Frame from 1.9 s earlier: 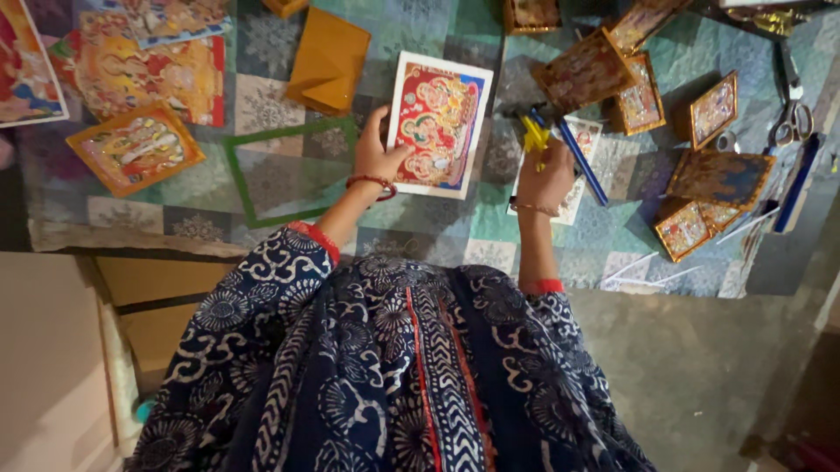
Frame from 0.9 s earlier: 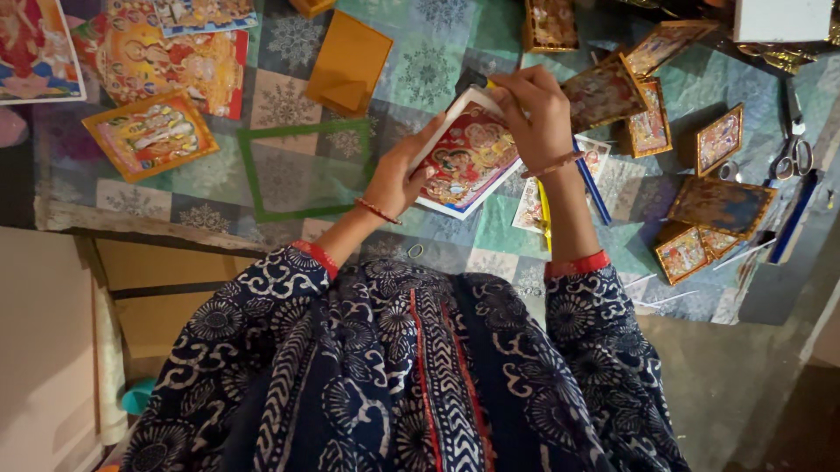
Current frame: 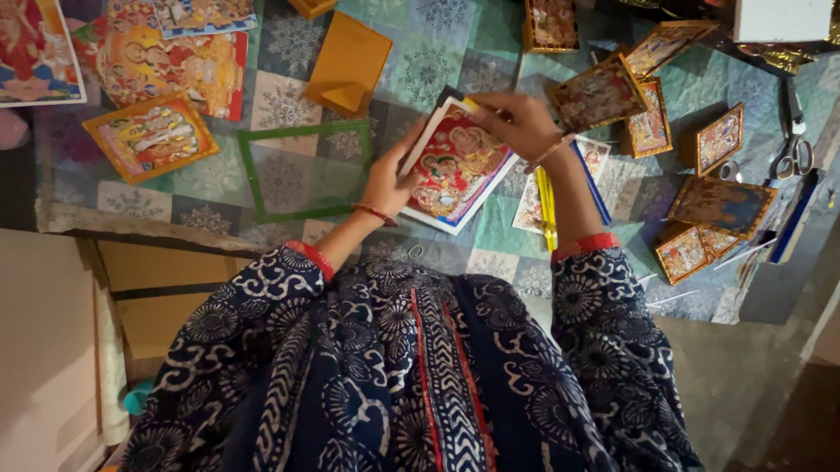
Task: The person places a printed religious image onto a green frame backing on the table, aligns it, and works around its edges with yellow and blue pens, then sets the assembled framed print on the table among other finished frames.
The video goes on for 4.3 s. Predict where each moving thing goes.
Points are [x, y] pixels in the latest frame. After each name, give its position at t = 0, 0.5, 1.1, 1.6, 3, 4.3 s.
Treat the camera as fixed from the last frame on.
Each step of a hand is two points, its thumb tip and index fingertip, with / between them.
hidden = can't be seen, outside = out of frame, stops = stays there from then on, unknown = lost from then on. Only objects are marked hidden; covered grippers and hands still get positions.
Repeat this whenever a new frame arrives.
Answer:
white-bordered deity print: [457, 164] [442, 159] [440, 163] [435, 171] [436, 171] [447, 149]
yellow edge strip with black corners: [474, 105] [465, 98] [465, 110] [455, 116] [452, 111] [594, 212]
left hand: [417, 172]/[420, 121] [406, 174]/[399, 119] [404, 176]/[402, 123] [416, 140]/[408, 88] [407, 137]/[402, 88] [465, 101]/[475, 71]
right hand: [479, 116]/[474, 98] [494, 136]/[501, 108] [495, 132]/[490, 117] [482, 135]/[477, 119] [487, 129]/[496, 114] [628, 233]/[622, 227]

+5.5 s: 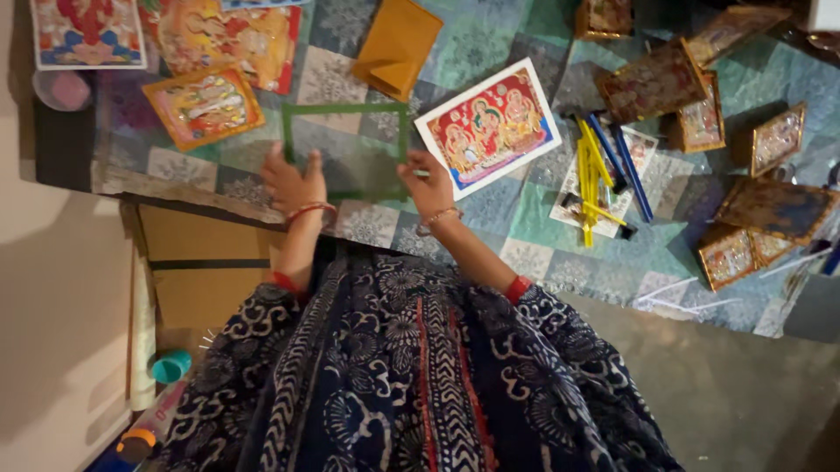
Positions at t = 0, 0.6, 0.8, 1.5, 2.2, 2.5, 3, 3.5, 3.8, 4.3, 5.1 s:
white-bordered deity print: [488, 127] [488, 127] [488, 127] [480, 135] [480, 135] [477, 132] [448, 133] stops
green-bordered clear frame sheet: [346, 152] [489, 127] [486, 128] [481, 134] [480, 135] [477, 132] [448, 133] [453, 137] [445, 138] stops
left hand: [317, 156]/[277, 148] [435, 159]/[425, 140] [437, 167]/[424, 147] [433, 174]/[411, 148] [435, 163]/[414, 149] [429, 148]/[416, 141] [390, 139]/[376, 119] [407, 117]/[403, 84] [437, 114]/[443, 80] [430, 113]/[446, 86] [431, 114]/[446, 87]
right hand: [395, 161]/[404, 147] [553, 115]/[558, 98] [554, 111]/[559, 94] [547, 117]/[548, 104] [543, 121]/[545, 105] [544, 119]/[548, 106] [515, 140]/[518, 127] [525, 184]/[538, 169] [483, 210]/[482, 191] [490, 186]/[512, 173] [508, 176]/[517, 167]

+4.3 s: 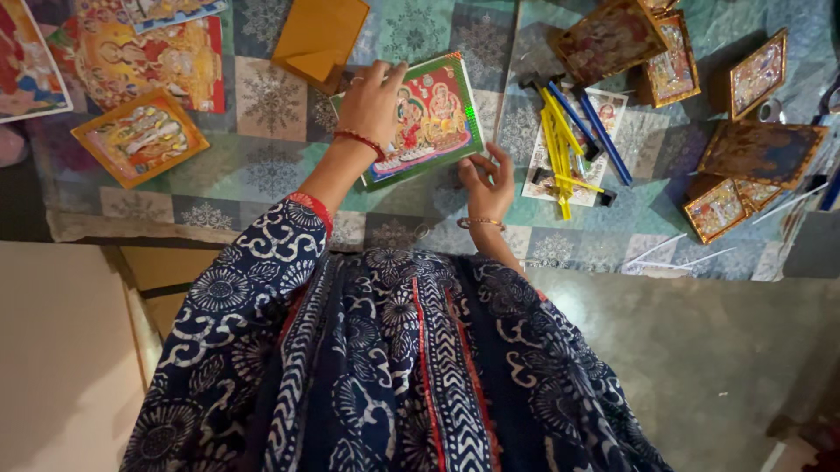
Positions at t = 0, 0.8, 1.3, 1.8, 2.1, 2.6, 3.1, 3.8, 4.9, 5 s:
left hand: [392, 97]/[403, 65] [393, 97]/[403, 65] [359, 91]/[351, 59] [360, 142]/[337, 113] [336, 106]/[341, 82] [351, 101]/[362, 87] [349, 108]/[359, 89] [365, 157]/[352, 138] [353, 137]/[342, 122] [352, 139]/[342, 126]
right hand: [466, 163]/[488, 146] [484, 149]/[493, 138] [490, 147]/[499, 137] [476, 117]/[491, 94] [421, 186]/[428, 138] [399, 192]/[389, 167] [399, 192]/[389, 170] [485, 120]/[493, 100] [507, 141]/[517, 130] [555, 137]/[566, 130]

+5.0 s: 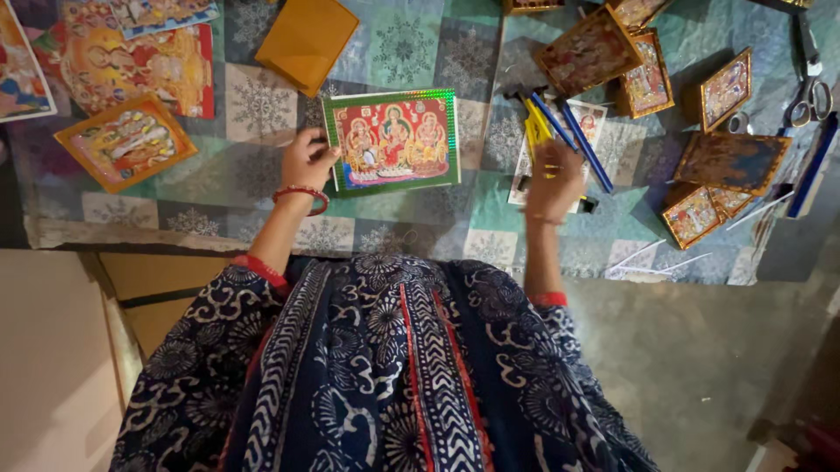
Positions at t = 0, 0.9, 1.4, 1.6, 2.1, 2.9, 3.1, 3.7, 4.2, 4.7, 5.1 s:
white-bordered deity print: [394, 142] [397, 143] [399, 141] [399, 140] [397, 142] [397, 150] [394, 151] [394, 149] [395, 154] [392, 159] [388, 159]
green-bordered clear frame sheet: [394, 142] [397, 143] [399, 141] [399, 140] [397, 144] [397, 150] [394, 151] [394, 149] [395, 154] [392, 159] [388, 161]
yellow edge strip with black corner: [539, 123] [475, 112] [473, 115] [475, 116] [461, 124] [460, 133] [459, 136] [459, 134] [459, 140] [460, 145] [452, 151]
left hand: [340, 148]/[329, 136] [342, 147]/[336, 133] [344, 145]/[338, 131] [342, 147]/[337, 133] [342, 149]/[329, 130] [427, 102]/[437, 90] [428, 101]/[437, 91] [428, 109]/[435, 90] [426, 123]/[436, 97] stops
right hand: [538, 148]/[549, 142] [485, 139]/[487, 113] [483, 134]/[484, 115] [482, 129]/[474, 119] [452, 132]/[447, 135] [456, 197]/[464, 157] [455, 204]/[473, 158] [454, 193]/[473, 150] [465, 137]/[473, 118] [465, 132]/[467, 112] [459, 144]/[463, 120]

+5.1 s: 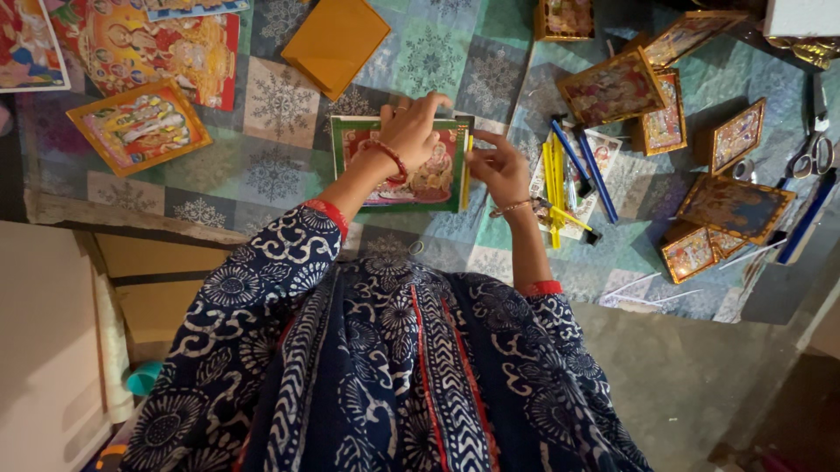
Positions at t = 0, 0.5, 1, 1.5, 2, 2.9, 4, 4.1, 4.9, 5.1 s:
white-bordered deity print: [398, 164] [398, 165] [394, 167] [393, 168] [391, 157] [402, 151] [394, 134] [398, 136] [403, 184] [399, 188]
green-bordered clear frame sheet: [398, 165] [398, 167] [394, 169] [393, 170] [391, 157] [402, 151] [394, 134] [398, 136] [403, 184] [399, 188]
yellow edge strip with black corner: [467, 168] [469, 169] [467, 176] [459, 181] [460, 156] [473, 138] [459, 107] [457, 105] [425, 129] [426, 133]
left hand: [435, 136]/[448, 103] [440, 137]/[446, 113] [446, 129]/[449, 121] [444, 131]/[455, 125] [433, 108]/[444, 103] [447, 101]/[454, 89] [424, 72]/[428, 51] [414, 71]/[414, 50] [375, 125]/[372, 96] [394, 126]/[394, 95]
right hand: [470, 156]/[476, 132] [471, 157]/[481, 125] [468, 164]/[475, 136] [462, 170]/[469, 144] [464, 179]/[467, 158] [475, 125]/[480, 99] [474, 147]/[475, 131] [476, 147]/[479, 130] [457, 155]/[463, 132] [450, 158]/[457, 134]

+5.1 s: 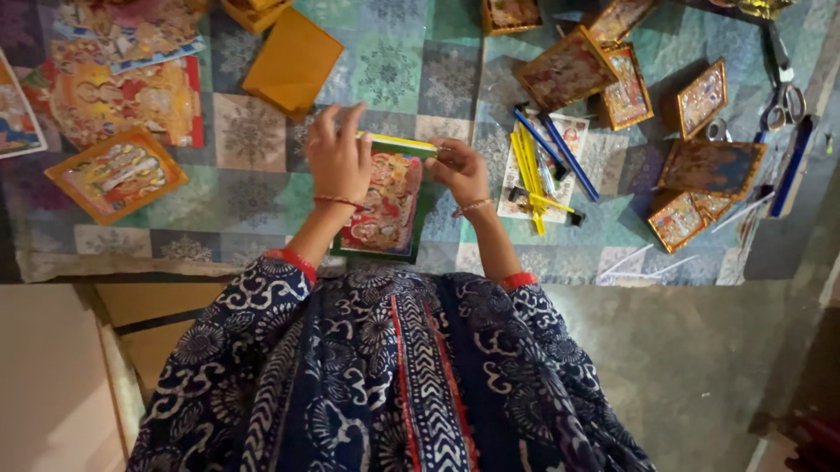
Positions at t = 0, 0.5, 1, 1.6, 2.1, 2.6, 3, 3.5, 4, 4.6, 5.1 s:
white-bordered deity print: [382, 199] [374, 209] [369, 204] [360, 186] [350, 188] [359, 183] [372, 190] [380, 208] [385, 214] [383, 221] [378, 199]
green-bordered clear frame sheet: [382, 199] [374, 209] [369, 204] [360, 186] [350, 188] [359, 183] [372, 190] [380, 208] [385, 214] [383, 221] [378, 199]
yellow edge strip with black corner: [400, 142] [403, 152] [387, 143] [369, 119] [348, 120] [360, 118] [380, 125] [398, 149] [401, 157] [394, 161] [383, 133]
small black corner piece: [764, 191] [764, 191] [764, 191] [764, 191] [749, 200] outside [446, 138] [427, 139] [434, 153] [427, 162] [413, 136]
left hand: [367, 139]/[362, 110] [397, 163]/[411, 148] [381, 156]/[399, 140] [369, 133]/[382, 117] [350, 133]/[360, 116] [363, 130]/[372, 111] [389, 136]/[402, 121] [404, 155]/[415, 145] [406, 163]/[413, 154] [404, 168]/[413, 154] [388, 143]/[396, 129]
right hand: [428, 162]/[433, 139] [420, 172]/[424, 145] [519, 200]/[511, 182] [609, 175]/[620, 165] [740, 183]/[774, 174] [829, 205]/outside [449, 148]/[451, 136] [435, 139]/[427, 129] [440, 150]/[435, 146] [436, 164]/[430, 158] [449, 161]/[452, 145]

